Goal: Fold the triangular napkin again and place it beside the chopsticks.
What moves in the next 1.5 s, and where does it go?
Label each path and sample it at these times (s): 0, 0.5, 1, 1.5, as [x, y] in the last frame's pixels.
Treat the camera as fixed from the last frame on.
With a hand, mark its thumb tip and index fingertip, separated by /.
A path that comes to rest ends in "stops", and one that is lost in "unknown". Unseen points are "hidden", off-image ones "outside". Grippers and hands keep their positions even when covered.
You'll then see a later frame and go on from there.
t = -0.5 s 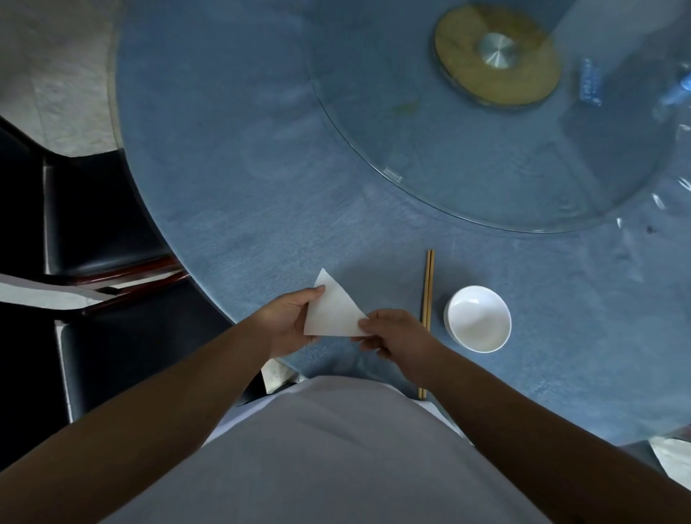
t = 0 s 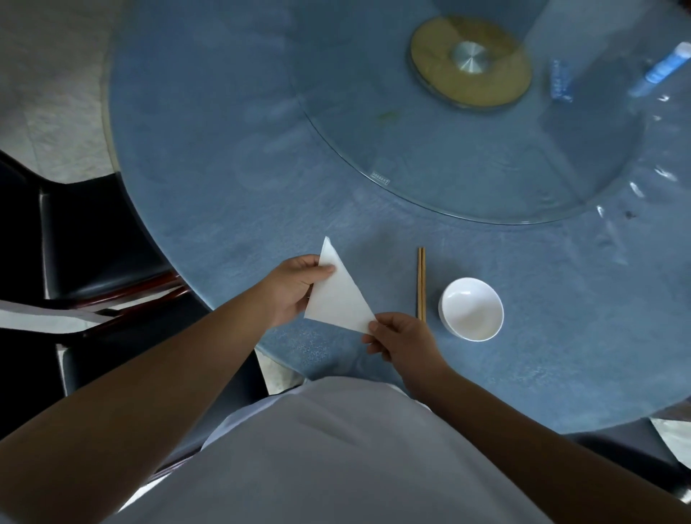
white triangular napkin: [337, 296] [370, 309] [382, 315] [390, 312]
left hand: [334, 271]/[338, 268] [376, 265]/[383, 266] [392, 270]/[391, 273] [403, 265]/[401, 270]
right hand: [371, 325]/[365, 329] [392, 346]/[388, 360] [403, 355]/[398, 374] [411, 352]/[406, 368]

